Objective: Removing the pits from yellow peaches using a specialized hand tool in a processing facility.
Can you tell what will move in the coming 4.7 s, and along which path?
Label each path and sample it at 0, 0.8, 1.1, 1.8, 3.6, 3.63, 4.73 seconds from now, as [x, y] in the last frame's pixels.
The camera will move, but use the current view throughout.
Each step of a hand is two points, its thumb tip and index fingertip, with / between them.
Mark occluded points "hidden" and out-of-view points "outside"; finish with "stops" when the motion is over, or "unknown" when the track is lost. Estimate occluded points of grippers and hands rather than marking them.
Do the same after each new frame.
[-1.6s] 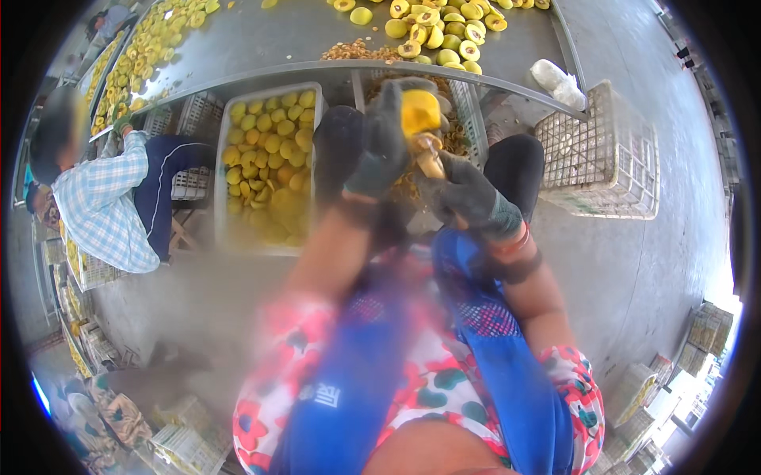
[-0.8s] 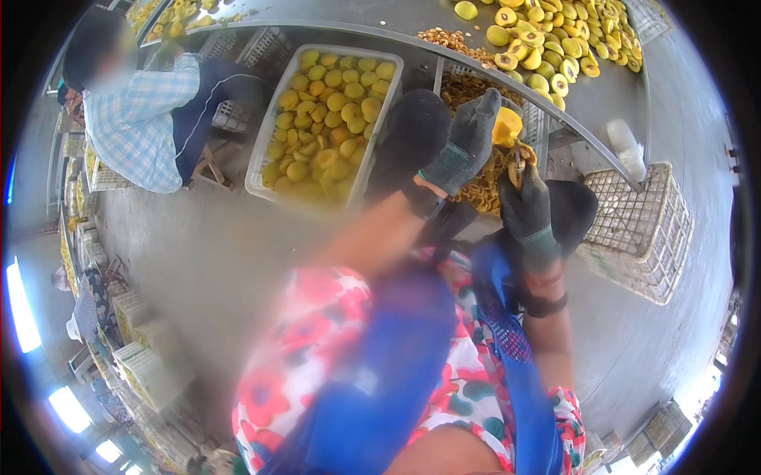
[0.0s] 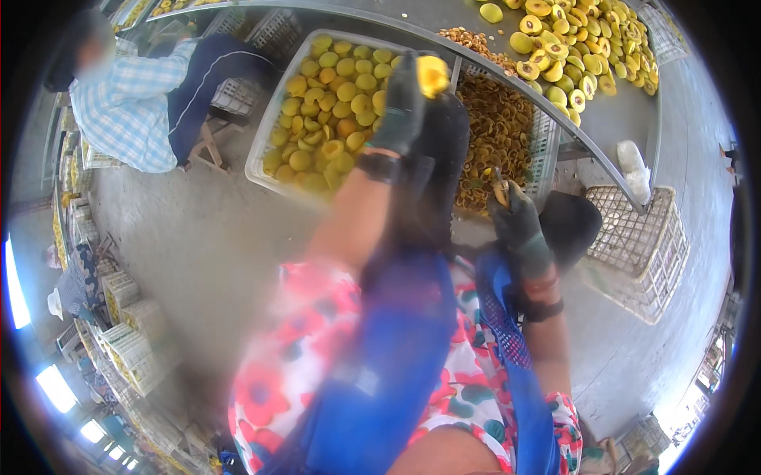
wooden-handled pitting knife: [501, 190] [513, 197] [519, 189] [538, 193] [545, 199] [545, 199] [534, 198]
yellow peach half: [527, 70] [527, 70] [527, 70] [535, 73] [557, 171] [557, 171] hidden
left hand: [433, 70]/[438, 69] [356, 136]/[355, 122] [449, 35]/[443, 25] [538, 76]/[529, 57] [559, 177]/[571, 157] [558, 178]/[569, 158] [352, 101]/[343, 95]
right hand: [497, 201]/[497, 192] [510, 219]/[506, 204] [517, 210]/[515, 200] [531, 220]/[533, 205] [532, 205]/[530, 191] [532, 205]/[530, 193] [525, 216]/[525, 199]

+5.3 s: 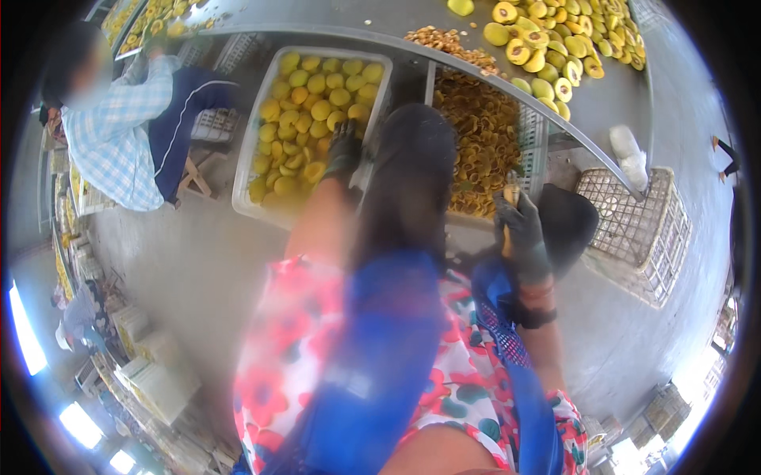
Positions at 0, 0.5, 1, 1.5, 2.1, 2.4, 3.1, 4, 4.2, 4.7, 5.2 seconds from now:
wooden-handled pitting knife: [511, 194] [516, 188] [527, 195] [547, 175] [546, 200] [561, 202] [541, 193] [544, 201] [537, 202] [531, 209] [512, 195]
yellow peach half: [518, 52] [518, 52] [520, 69] [557, 137] [572, 192] [582, 192] [568, 184] [555, 175] [555, 181] [550, 180] [375, 105]
left hand: [354, 142]/[352, 122] [475, 46]/[471, 23] [519, 77]/[509, 53] [559, 132]/[548, 106] [560, 179]/[570, 158] [568, 178]/[576, 149] [558, 169]/[562, 142] [546, 176]/[554, 150] [546, 179]/[555, 154] [536, 159]/[550, 151] [388, 108]/[366, 82]
right hand: [504, 219]/[500, 202] [509, 204]/[505, 195] [513, 210]/[510, 198] [530, 187]/[534, 179] [528, 210]/[533, 198] [540, 212]/[542, 196] [522, 206]/[526, 193] [527, 219]/[521, 203] [520, 218]/[513, 209] [521, 223]/[513, 221] [501, 203]/[501, 193]

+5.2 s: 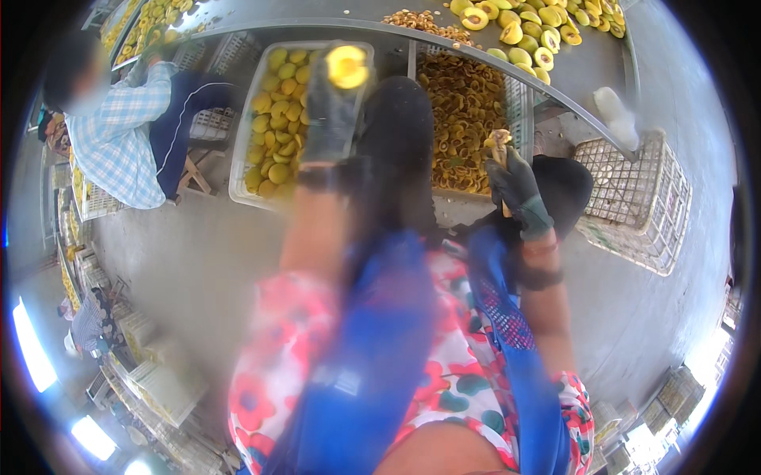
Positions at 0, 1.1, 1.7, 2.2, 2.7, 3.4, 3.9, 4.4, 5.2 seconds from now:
wooden-handled pitting knife: [499, 156] [500, 157] [505, 161] [509, 155] [528, 121] [527, 152] [520, 154] [507, 148] [508, 171]
yellow peach half: [474, 18] [474, 18] [474, 18] [466, 25] [509, 68] [528, 120] [521, 121] [514, 119] [518, 144]
left hand: [364, 74]/[342, 53] [330, 132]/[320, 123] [366, 41]/[356, 28] [468, 30]/[469, 12] [512, 59]/[512, 52] [528, 120]/[529, 94] [520, 120]/[524, 99] [512, 120]/[516, 98] [515, 134]/[533, 135]
right hand: [489, 164]/[488, 155] [490, 165]/[491, 165] [496, 179]/[496, 170] [502, 174]/[495, 165] [513, 130]/[510, 126] [508, 168]/[500, 153] [503, 175]/[495, 162] [496, 163]/[491, 156] [510, 181]/[500, 185]

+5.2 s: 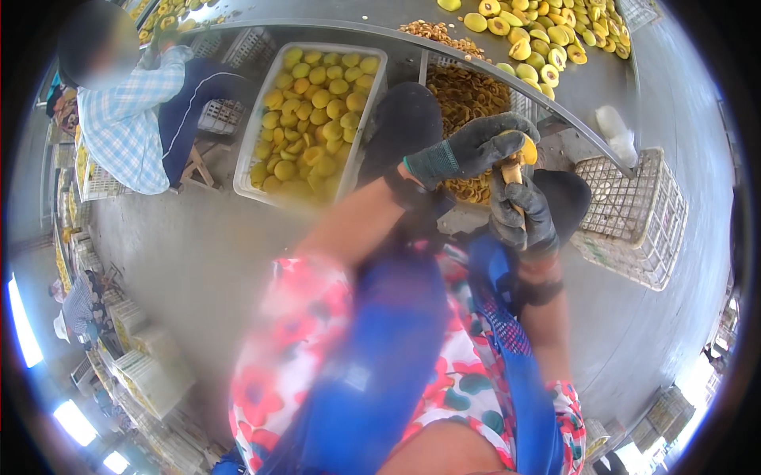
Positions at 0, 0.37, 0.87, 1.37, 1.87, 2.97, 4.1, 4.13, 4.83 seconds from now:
wooden-handled pitting knife: [511, 175] [499, 159] [497, 164] [505, 162] [496, 166] [532, 134] [515, 166] stops
yellow peach half: [522, 150] [401, 75] hidden hidden hidden hidden hidden hidden hidden
yellow peach half: [476, 21] [476, 21] [476, 21] [476, 21] [481, 24] [538, 100] [531, 142] stops
left hand: [520, 140]/[536, 143] [383, 66]/[398, 63] [323, 116]/[306, 116] [320, 105]/[306, 101] [482, 34]/[478, 13] [526, 85]/[536, 76] [533, 123]/[526, 126] [532, 124]/[524, 125] [522, 93]/[540, 134]
right hand: [513, 184]/[503, 188] [494, 168]/[487, 170] [493, 175]/[487, 172] [484, 171]/[483, 165] [485, 176]/[483, 172] [515, 143]/[525, 134] [511, 174]/[528, 158] [510, 175]/[526, 159] [498, 173]/[500, 161]

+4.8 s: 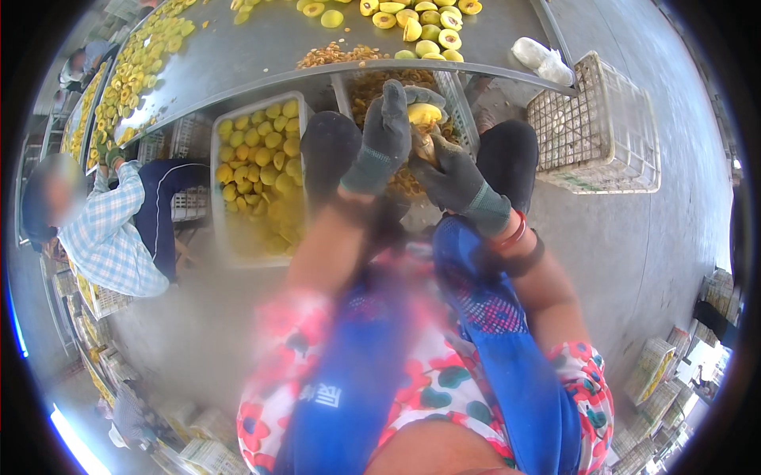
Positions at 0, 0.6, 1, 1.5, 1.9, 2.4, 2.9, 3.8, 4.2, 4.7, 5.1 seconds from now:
wooden-handled pitting knife: [423, 145] [426, 156] [415, 156] [463, 167] [430, 161] [435, 157] [443, 104] [431, 128] [444, 143] [422, 153] [432, 156]
yellow peach half: [423, 115] [321, 90] hidden hidden hidden hidden hidden hidden hidden hidden hidden
yellow peach half: [384, 20] [384, 20] [384, 20] [384, 20] [384, 20] [382, 18] [393, 5] [415, 89] [263, 105] hidden hidden
left hand: [388, 80]/[437, 104] [276, 80]/[326, 66] [230, 184]/[225, 183] [305, 161]/[288, 163] [261, 130]/[250, 124] [386, 20]/[367, 15] [406, 14]/[400, 12] [409, 84]/[421, 69] [267, 103]/[277, 89] [243, 181]/[229, 179] [259, 175]/[251, 168]
right hand: [413, 162]/[413, 149] [422, 170]/[420, 173] [418, 175]/[412, 173] [464, 201]/[455, 177] [427, 180]/[426, 175] [430, 174]/[429, 172] [431, 114]/[428, 115] [417, 147]/[405, 137] [439, 159]/[430, 155] [427, 173]/[420, 163] [433, 170]/[424, 159]

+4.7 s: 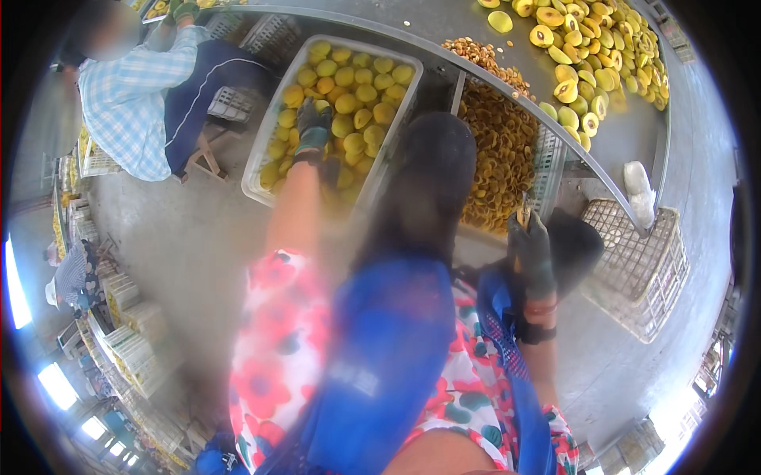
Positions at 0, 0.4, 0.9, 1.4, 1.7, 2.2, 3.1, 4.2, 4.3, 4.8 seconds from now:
wooden-handled pitting knife: [523, 215] [525, 220] [540, 209] [548, 221] [548, 214] [577, 198] [576, 244] [548, 237] [547, 237] [544, 245]
yellow peach half: [541, 36] [541, 36] [541, 36] [549, 54] [549, 62] [580, 149] [583, 207] [564, 207] [566, 210] [563, 223]
left hand: [331, 109]/[316, 99] [348, 114]/[344, 101] [490, 37]/[494, 17] [556, 51]/[567, 47] [552, 73]/[559, 51] [602, 150]/[601, 135] [587, 223]/[603, 197] [570, 176]/[589, 210] [572, 184]/[590, 208] [595, 201]/[582, 229]
right hand: [516, 235]/[516, 222] [517, 231]/[517, 217] [532, 227]/[534, 217] [542, 229]/[543, 225] [541, 222]/[546, 205] [561, 206]/[569, 198] [558, 252]/[555, 247] [531, 246]/[531, 233] [525, 252]/[522, 238] [532, 250]/[526, 236]

